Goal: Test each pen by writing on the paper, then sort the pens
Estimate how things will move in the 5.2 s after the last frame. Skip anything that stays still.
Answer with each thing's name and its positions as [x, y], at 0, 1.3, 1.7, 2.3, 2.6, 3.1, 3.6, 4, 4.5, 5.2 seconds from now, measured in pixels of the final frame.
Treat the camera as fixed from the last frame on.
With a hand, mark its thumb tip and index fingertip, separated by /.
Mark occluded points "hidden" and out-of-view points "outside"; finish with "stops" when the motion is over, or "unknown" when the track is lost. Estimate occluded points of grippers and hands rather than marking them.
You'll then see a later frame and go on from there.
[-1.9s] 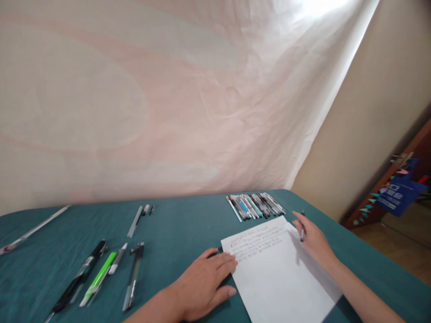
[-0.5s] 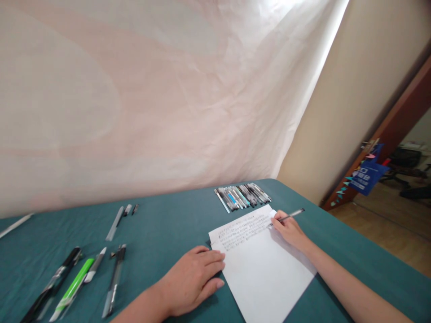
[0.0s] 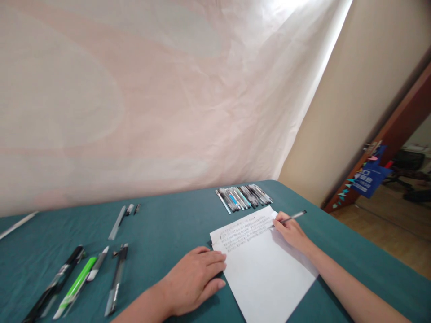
clear pen with black grip: [290, 219] [298, 227] [235, 224] [112, 219] [122, 216] [131, 254] [149, 273] [160, 274] [157, 275] [166, 275]
dark pen cap: [137, 209] [137, 209] [137, 209] [137, 209] [140, 215] [186, 222] [185, 228] [188, 230] stops
left hand: [223, 285]/[233, 273] [212, 268]/[215, 266] [177, 230]/[187, 230] [154, 230]/[163, 234] [159, 228]/[166, 232] [177, 223]/[182, 224] [179, 222]/[180, 219] [179, 222]/[181, 220] [185, 226]/[187, 227] [185, 225]/[187, 226]
right hand: [276, 222]/[278, 227] [292, 224]/[290, 217] unknown

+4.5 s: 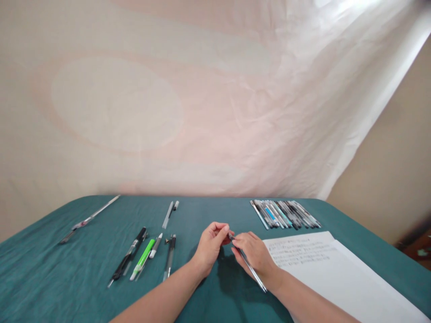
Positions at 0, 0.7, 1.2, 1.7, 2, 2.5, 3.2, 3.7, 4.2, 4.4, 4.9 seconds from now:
clear pen with black grip: [248, 264] [249, 267] [248, 267] [231, 246] [229, 248] [249, 213] [253, 211] [255, 215] stops
dark pen cap: [230, 236] [230, 235] [230, 237] [219, 230] [220, 231] hidden hidden hidden hidden hidden hidden
left hand: [228, 228]/[229, 230] [228, 228]/[229, 228] [228, 227]/[228, 227] [216, 221]/[216, 221] [215, 221]/[215, 218] [213, 222]/[215, 221] [217, 227]/[216, 222] [218, 230]/[219, 225] [183, 207]/[185, 205] [177, 202]/[173, 199] [186, 206]/[183, 203]
right hand: [237, 250]/[232, 246] [231, 250]/[229, 246] [230, 250]/[228, 244] [238, 245]/[238, 249] [237, 250]/[238, 253] [258, 218]/[257, 221] [259, 216]/[260, 215] [249, 218]/[251, 218] [221, 238]/[219, 238] stops

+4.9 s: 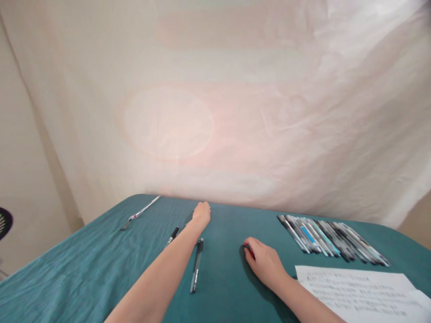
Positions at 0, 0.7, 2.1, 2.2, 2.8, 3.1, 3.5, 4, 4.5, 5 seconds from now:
frosted white pen: hidden [239, 245] [236, 242] [235, 238] [239, 231] [241, 231] [250, 229] [244, 223] [237, 225] [237, 225]
small black pen end plug: [203, 212] [203, 212] [203, 212] [203, 212] [203, 212] [203, 212] [203, 212] [203, 212] [227, 221] [256, 231]
thin pen refill: hidden [235, 258] [283, 285] [281, 277] [260, 247] [259, 246] hidden hidden hidden hidden
left hand: [214, 211]/[211, 207] [245, 239]/[246, 237] [234, 219]/[237, 217] [230, 219]/[232, 216] [225, 219]/[226, 217] [229, 218]/[230, 218] [242, 222]/[245, 223] [236, 221]/[239, 223] [232, 222]/[233, 224] [231, 223]/[234, 224]
right hand: [249, 249]/[245, 248] [254, 245]/[251, 241] [275, 259]/[269, 249] [273, 256]/[267, 246] [270, 255]/[267, 262] [270, 254]/[269, 262] [269, 236]/[266, 231] [281, 218]/[274, 219] [250, 257]/[244, 258] [258, 237]/[254, 234]

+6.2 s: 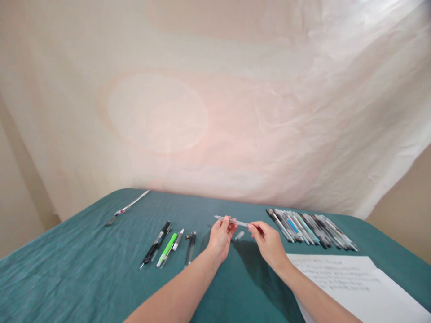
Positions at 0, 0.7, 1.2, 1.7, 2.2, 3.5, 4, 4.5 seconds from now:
frosted white pen: [232, 221] [234, 221] [234, 221] [234, 220] [234, 220] [235, 218] [235, 217] [245, 229]
left hand: [228, 218]/[230, 220] [229, 217]/[231, 218] [229, 217]/[231, 218] [229, 216]/[231, 217] [229, 216]/[231, 217] [232, 216]/[233, 216] [232, 214]/[234, 214] [245, 219]/[246, 225]
right hand: [252, 226]/[249, 230] [254, 224]/[252, 236] [254, 225]/[252, 234] [255, 224]/[251, 235] [255, 225]/[251, 235] [256, 223]/[254, 234] [255, 219]/[253, 234] [256, 226]/[248, 215]

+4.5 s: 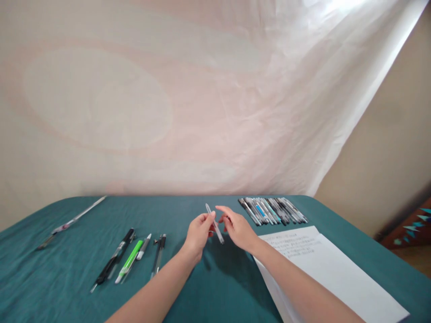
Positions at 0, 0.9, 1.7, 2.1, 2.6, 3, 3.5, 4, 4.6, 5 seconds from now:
frosted white pen: [215, 224] [333, 239] [349, 245] [344, 245] [342, 244] [343, 245] [343, 246] [350, 247] [342, 248] [266, 240]
left hand: [214, 215]/[216, 220] [272, 317]/[283, 286] unknown
right hand: [226, 219]/[217, 210] [312, 237]/[305, 232] [330, 244]/[335, 253] [327, 243]/[331, 252] [326, 243]/[329, 250] [326, 243]/[328, 250] [325, 243]/[329, 252] [329, 243]/[332, 252] [322, 244]/[320, 243] [262, 234]/[256, 237]

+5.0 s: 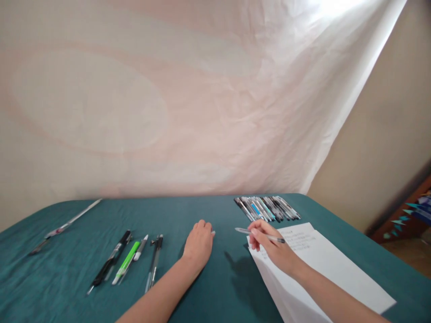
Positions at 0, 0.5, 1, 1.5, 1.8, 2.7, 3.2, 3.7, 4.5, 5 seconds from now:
frosted white pen: [260, 235] [233, 243] [226, 247] [227, 247] [228, 249] [222, 239] [242, 209] [293, 207] [284, 211] [284, 211]
translucent pen cap: [213, 233] [209, 218] [213, 225] [217, 228] [218, 229] [211, 225] [226, 199] [284, 197] hidden hidden
left hand: [214, 233]/[212, 233] [213, 220]/[216, 218] [213, 218]/[214, 221] [217, 221]/[217, 223] [218, 222]/[218, 225] [207, 218]/[208, 219] [206, 217]/[206, 217] [208, 218]/[210, 219] [209, 221]/[210, 221] [168, 218]/[163, 220]
right hand: [256, 229]/[251, 232] [238, 250]/[230, 239] [234, 256]/[223, 246] [234, 256]/[223, 248] [233, 258]/[223, 253] [230, 255]/[222, 245] [258, 217]/[255, 217] [303, 215]/[304, 216] [238, 223]/[235, 219] [187, 265]/[180, 266]

